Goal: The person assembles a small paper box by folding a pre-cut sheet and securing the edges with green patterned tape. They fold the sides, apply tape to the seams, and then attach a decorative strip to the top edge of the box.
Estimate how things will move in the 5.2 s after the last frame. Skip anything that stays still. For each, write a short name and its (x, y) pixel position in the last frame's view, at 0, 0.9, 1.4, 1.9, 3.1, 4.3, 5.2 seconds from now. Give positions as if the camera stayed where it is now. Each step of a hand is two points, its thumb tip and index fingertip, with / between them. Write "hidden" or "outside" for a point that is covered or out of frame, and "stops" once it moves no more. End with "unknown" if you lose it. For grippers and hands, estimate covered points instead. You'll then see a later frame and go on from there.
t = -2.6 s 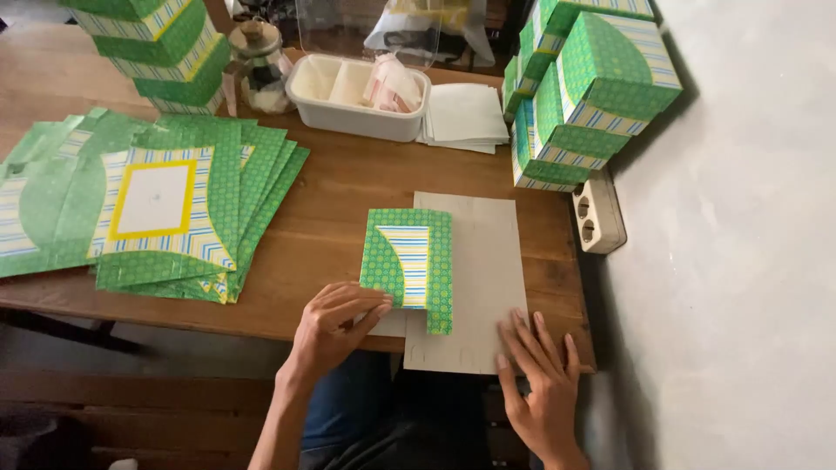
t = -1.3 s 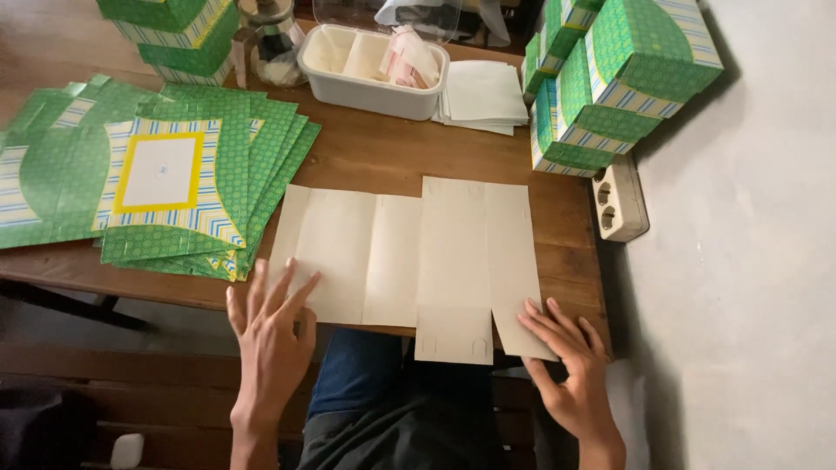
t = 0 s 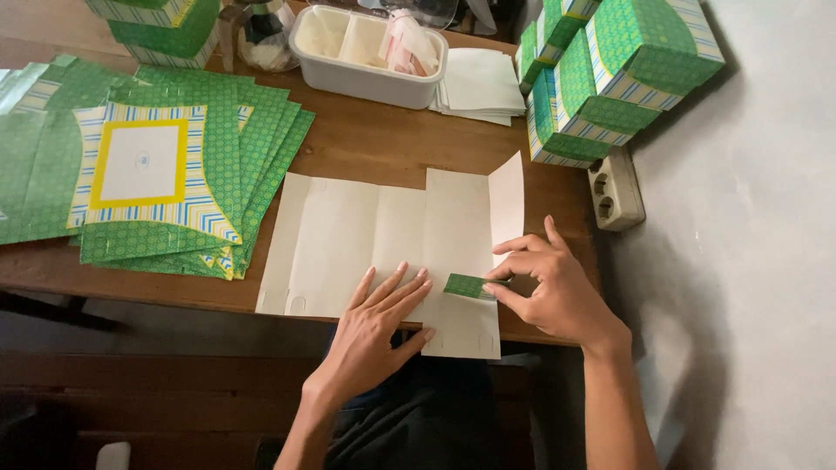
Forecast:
green patterned cardboard box blank: (402, 256) (413, 263) (329, 254) (413, 245) (430, 262) (393, 252) (395, 253)
left hand: (433, 331)/(434, 280) (300, 303)/(264, 279) (156, 247)/(140, 242) (458, 420)/(493, 417) (488, 343)/(490, 276) (458, 307)/(475, 266) (465, 316)/(469, 260)
right hand: (487, 294)/(490, 289) (578, 350)/(527, 321) (563, 341)/(539, 319) (535, 340)/(525, 311) (528, 296)/(519, 274) (521, 294)/(515, 270) (474, 287)/(511, 251)

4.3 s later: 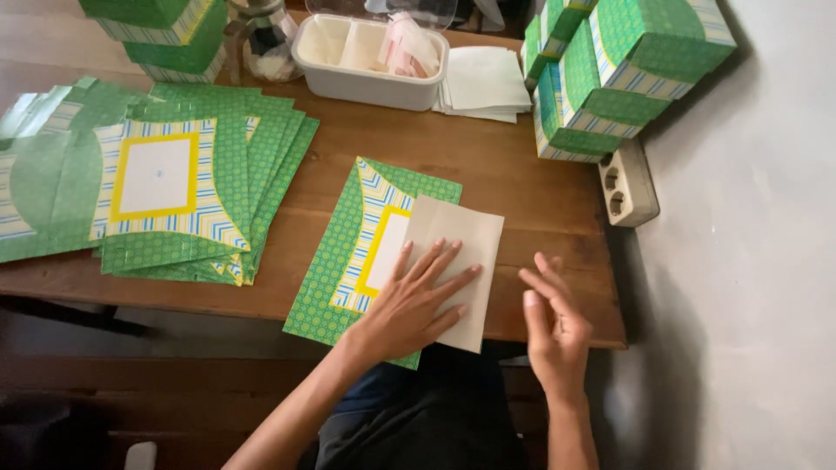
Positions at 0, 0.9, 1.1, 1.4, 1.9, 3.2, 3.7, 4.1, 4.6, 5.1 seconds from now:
green patterned cardboard box blank: (398, 255) (399, 255) (400, 254) (401, 253) (398, 255) (399, 253) (399, 255) (396, 258) (433, 269) (380, 198)
left hand: (466, 308)/(481, 266) (473, 317)/(476, 261) (473, 317)/(477, 260) (475, 316)/(478, 260) (476, 317)/(477, 258) (474, 315)/(477, 259) (473, 304)/(436, 223) (458, 283)/(412, 212) (455, 227)/(484, 179) (273, 167)/(245, 94)
right hand: (528, 293)/(522, 270) (482, 287)/(520, 250) (485, 264)/(528, 230) (495, 235)/(531, 208) (495, 241)/(532, 214) (492, 252)/(528, 223) (495, 232)/(527, 205) (465, 313)/(511, 253) (556, 292)/(561, 260) (562, 292)/(577, 255)

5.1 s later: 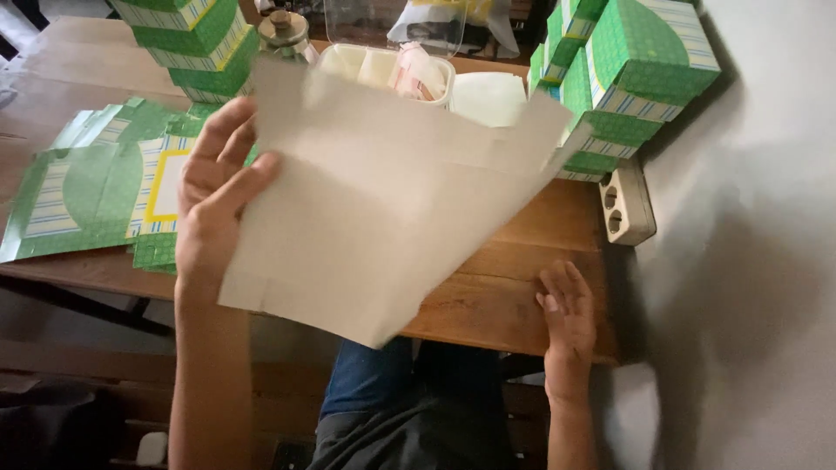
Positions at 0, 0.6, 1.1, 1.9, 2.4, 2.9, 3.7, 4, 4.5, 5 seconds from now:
green patterned cardboard box blank: (372, 202) (313, 218) (328, 223) (408, 249) (405, 250) (403, 249) (395, 246) stops
left hand: (276, 170)/(257, 109) (174, 214)/(148, 182) (436, 293)/(417, 236) (466, 369)/(474, 296) (468, 368)/(472, 292) (465, 393)/(449, 264) (405, 268)/(407, 237) (442, 297)/(460, 252) (450, 292)/(451, 291) (463, 313)/(480, 243)
right hand: (549, 301)/(566, 267) (520, 304)/(525, 273) (512, 317)/(508, 297) (525, 328)/(522, 315) (515, 280)/(528, 278) (501, 281)/(511, 279) (445, 288)/(441, 285) (441, 285)/(440, 278) (465, 359)/(464, 343) (464, 335)/(451, 330)

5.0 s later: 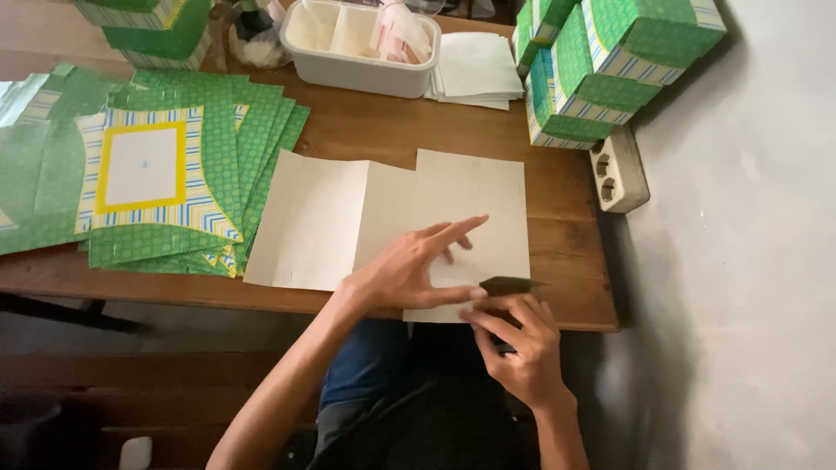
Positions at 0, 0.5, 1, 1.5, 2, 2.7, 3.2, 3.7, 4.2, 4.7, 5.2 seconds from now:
green patterned cardboard box blank: (396, 225) (398, 223) (388, 215) (385, 218) (384, 218) (383, 224) (384, 225) (383, 234) (378, 238) stops
left hand: (479, 296)/(490, 220) (529, 277)/(521, 277) (454, 257)/(467, 252) (469, 257)/(483, 253) (467, 252)/(480, 247) (469, 264)/(477, 257) (469, 267)/(479, 261) (475, 267)/(488, 258) (470, 271)/(486, 262) (465, 281)/(482, 269) (466, 283)/(476, 277)
right hand: (475, 317)/(463, 312) (474, 316)/(465, 315) (474, 294)/(468, 295) (483, 274)/(474, 281) (479, 270)/(471, 281) (485, 269)/(477, 282) (493, 271)/(482, 285) (494, 267)/(485, 282) (493, 269)/(482, 282) (488, 271)/(481, 286) (483, 282)/(485, 284)

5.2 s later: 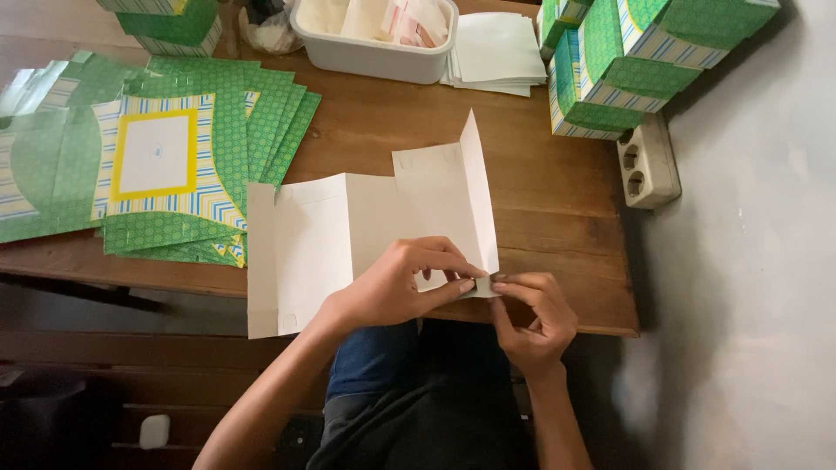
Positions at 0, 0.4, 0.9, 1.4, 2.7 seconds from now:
left hand: (470, 284)/(481, 278) (468, 292)/(480, 285) (474, 305)/(477, 286) (469, 302)/(469, 297) (471, 290)/(472, 288)

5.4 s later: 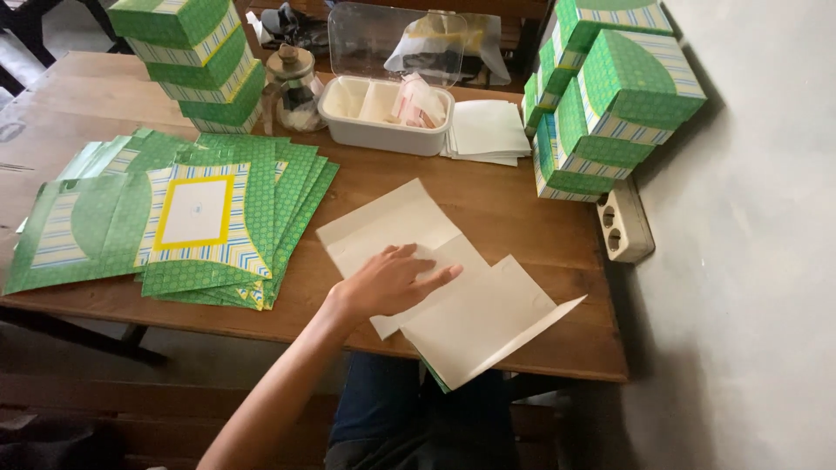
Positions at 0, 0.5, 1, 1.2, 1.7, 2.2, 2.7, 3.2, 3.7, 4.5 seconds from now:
green patterned cardboard box blank: (441, 287) (435, 271) (446, 276) (447, 292) (449, 273) (447, 272) (442, 269) (436, 256) stops
left hand: (455, 271)/(437, 270) (458, 243)/(422, 264) (471, 284)/(476, 257) (475, 287)/(478, 277) (439, 345)/(457, 286) (381, 318)/(378, 313) (377, 310)/(374, 306) (377, 314)/(388, 306) (373, 316)/(376, 306) (384, 329)/(387, 322)

